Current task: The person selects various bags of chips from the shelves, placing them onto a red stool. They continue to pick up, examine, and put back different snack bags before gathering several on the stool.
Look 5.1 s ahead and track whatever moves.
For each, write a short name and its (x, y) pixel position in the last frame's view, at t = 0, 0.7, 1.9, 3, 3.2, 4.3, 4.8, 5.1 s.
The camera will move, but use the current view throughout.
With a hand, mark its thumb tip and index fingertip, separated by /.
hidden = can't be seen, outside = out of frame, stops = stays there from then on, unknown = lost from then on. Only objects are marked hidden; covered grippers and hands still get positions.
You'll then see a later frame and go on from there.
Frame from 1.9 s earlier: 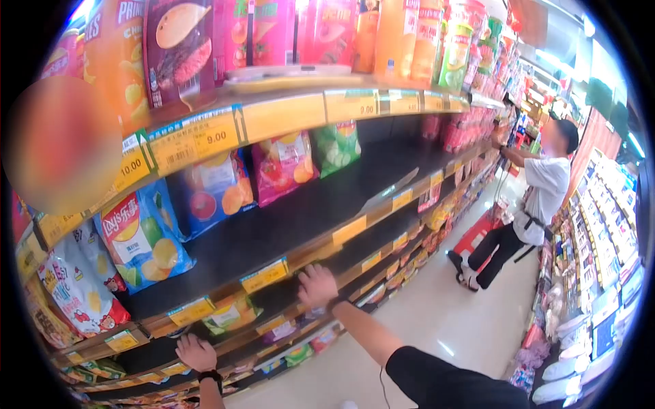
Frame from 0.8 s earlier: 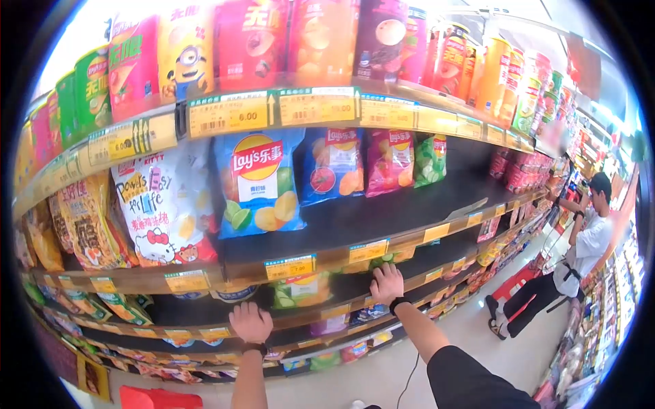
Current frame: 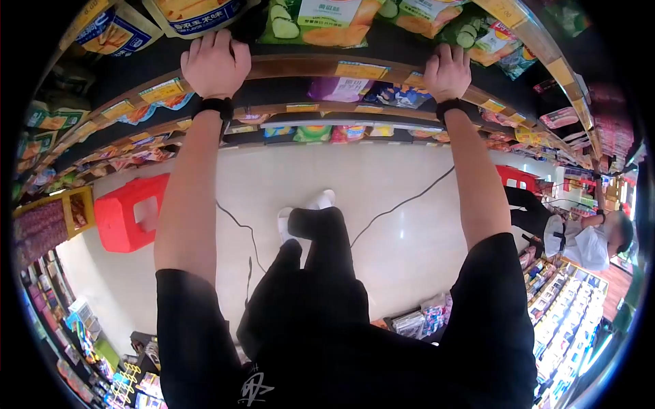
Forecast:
left hand: (234, 37)/(229, 36) (237, 40)/(230, 37) (235, 41)/(229, 40) (219, 50)/(212, 41) (222, 53)/(214, 46) (163, 85)/(185, 81) unknown
right hand: (434, 54)/(437, 50) (433, 52)/(435, 48) (437, 57)/(441, 50) (439, 62)/(448, 59) (440, 63)/(446, 59) (439, 67)/(444, 63) (409, 106)/(424, 85) unknown

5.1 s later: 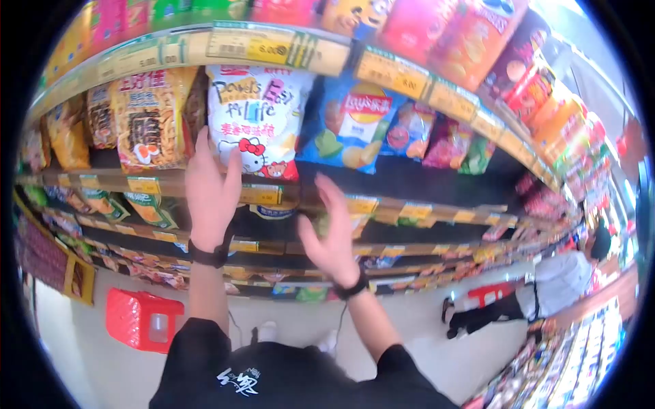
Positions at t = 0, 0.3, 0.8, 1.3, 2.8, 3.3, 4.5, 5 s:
white Hello Kitty snack bag: (256, 121) (260, 112) (272, 231) (279, 299) (136, 327) (123, 324) (115, 326) (115, 326)
left hand: (232, 148)/(209, 125) (246, 142)/(216, 118) (243, 270)/(230, 234) (289, 343)/(264, 306) (138, 342)/(132, 335) (125, 339)/(126, 337) (180, 328)/(183, 329) (224, 320)/(228, 318)
right hand: (305, 217)/(322, 180) (279, 181)/(312, 140) (332, 281)/(341, 259) (316, 334)/(320, 311) (143, 326)/(149, 318) (125, 322)/(130, 321) (283, 388)/(283, 383) (324, 384)/(321, 378)

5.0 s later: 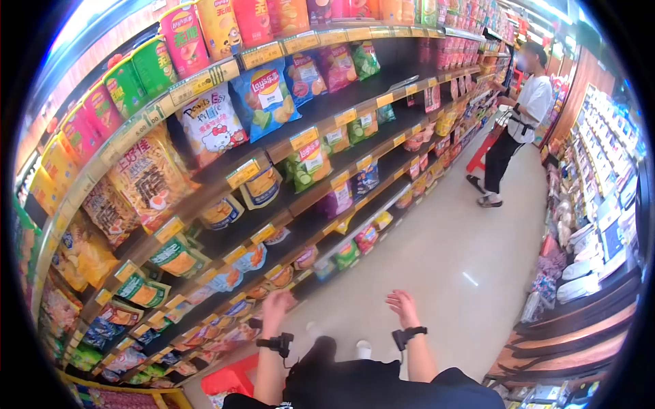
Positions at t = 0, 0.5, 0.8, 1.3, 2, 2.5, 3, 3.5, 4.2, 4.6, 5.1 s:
white Hello Kitty snack bag: (212, 125) (212, 125) (212, 125) (213, 125) (217, 119) (248, 138) (238, 299) (239, 384) (215, 360) (210, 375) (211, 379)
left hand: (286, 293)/(288, 290) (244, 210)/(240, 202) (213, 163)/(196, 148) (205, 146)/(187, 146) (209, 139)/(188, 134) (257, 180)/(230, 176) (272, 339)/(240, 336) (278, 403)/(260, 401) (232, 372)/(230, 371) (222, 385)/(226, 386) (230, 404)/(234, 403)
right hand: (398, 290)/(393, 289) (332, 217)/(327, 211) (251, 165)/(247, 145) (234, 145)/(233, 133) (239, 135)/(240, 130) (292, 140)/(288, 125) (266, 301)/(246, 283) (254, 376)/(239, 367) (219, 353)/(211, 343) (210, 370)/(205, 362) (212, 373)/(203, 371)

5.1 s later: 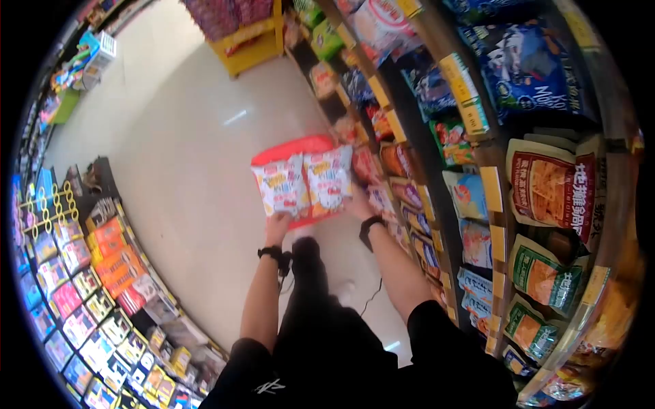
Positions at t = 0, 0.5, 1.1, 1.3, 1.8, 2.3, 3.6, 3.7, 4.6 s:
light blue Lay's lime chip bag: (540, 399) (540, 399) (540, 399) (540, 399) (540, 399) (540, 399) outside outside outside
left hand: (288, 212)/(288, 210) (294, 225)/(294, 217) (439, 365)/(441, 360) (451, 393)/(454, 388) (493, 402)/(496, 401) (525, 405)/(538, 401) outside outside outside
right hand: (344, 193)/(347, 173) (370, 249)/(373, 236) (436, 380)/(441, 374) (432, 404)/(435, 398) (465, 403)/(469, 401) outside outside outside outside

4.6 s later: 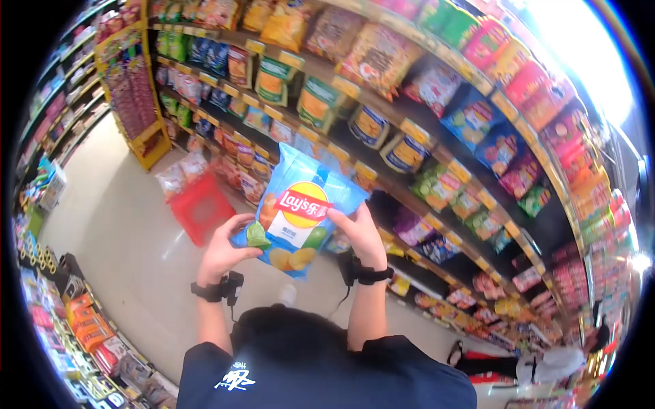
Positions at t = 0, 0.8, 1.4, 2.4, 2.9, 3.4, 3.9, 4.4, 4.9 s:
light blue Lay's lime chip bag: (300, 212) (214, 163) (151, 165) (168, 162) (175, 172) stops
left hand: (261, 253)/(253, 216) (181, 186)/(183, 162) (125, 167)/(132, 164) (159, 145)/(163, 150) (171, 161)/(177, 156) (169, 170)/(173, 167) (133, 214)/(135, 217) (137, 240)/(140, 245) (179, 196)/(181, 201)
right hand: (330, 210)/(334, 188) (231, 164)/(248, 147) (183, 151)/(186, 150) (179, 168)/(179, 172) (172, 186)/(176, 189) (152, 226)/(156, 230) (114, 316)/(116, 313) (107, 318)/(112, 319) (157, 313)/(162, 314)

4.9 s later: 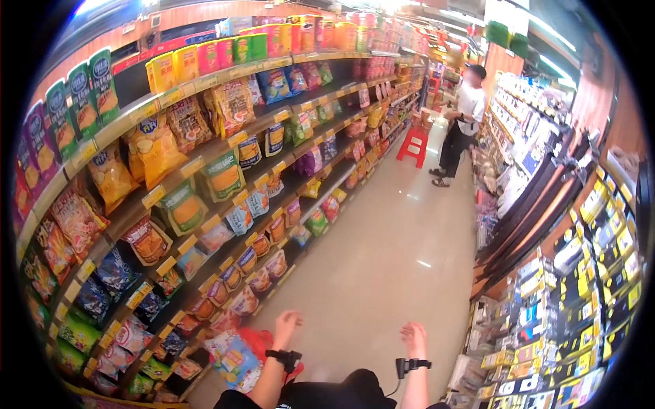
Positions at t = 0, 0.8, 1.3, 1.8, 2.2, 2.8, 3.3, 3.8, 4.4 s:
green Lay's cucumber chip bag: (300, 127) (300, 127) (300, 127) (300, 127) (300, 127) (307, 126) (307, 137) (299, 165) (310, 250)
left hand: (296, 311)/(300, 311) (311, 192)/(314, 192) (277, 197)/(279, 198) (296, 159)/(296, 159) (302, 139)/(291, 137) (308, 128)/(295, 130) (318, 143)/(302, 150) (318, 175)/(300, 184) (332, 248)/(322, 263)
right hand: (412, 323)/(409, 321) (421, 217)/(418, 218) (368, 170)/(365, 172) (337, 147)/(334, 149) (321, 129)/(318, 127) (313, 130)/(306, 128) (322, 146)/(311, 146) (319, 170)/(303, 173) (324, 234)/(301, 248)

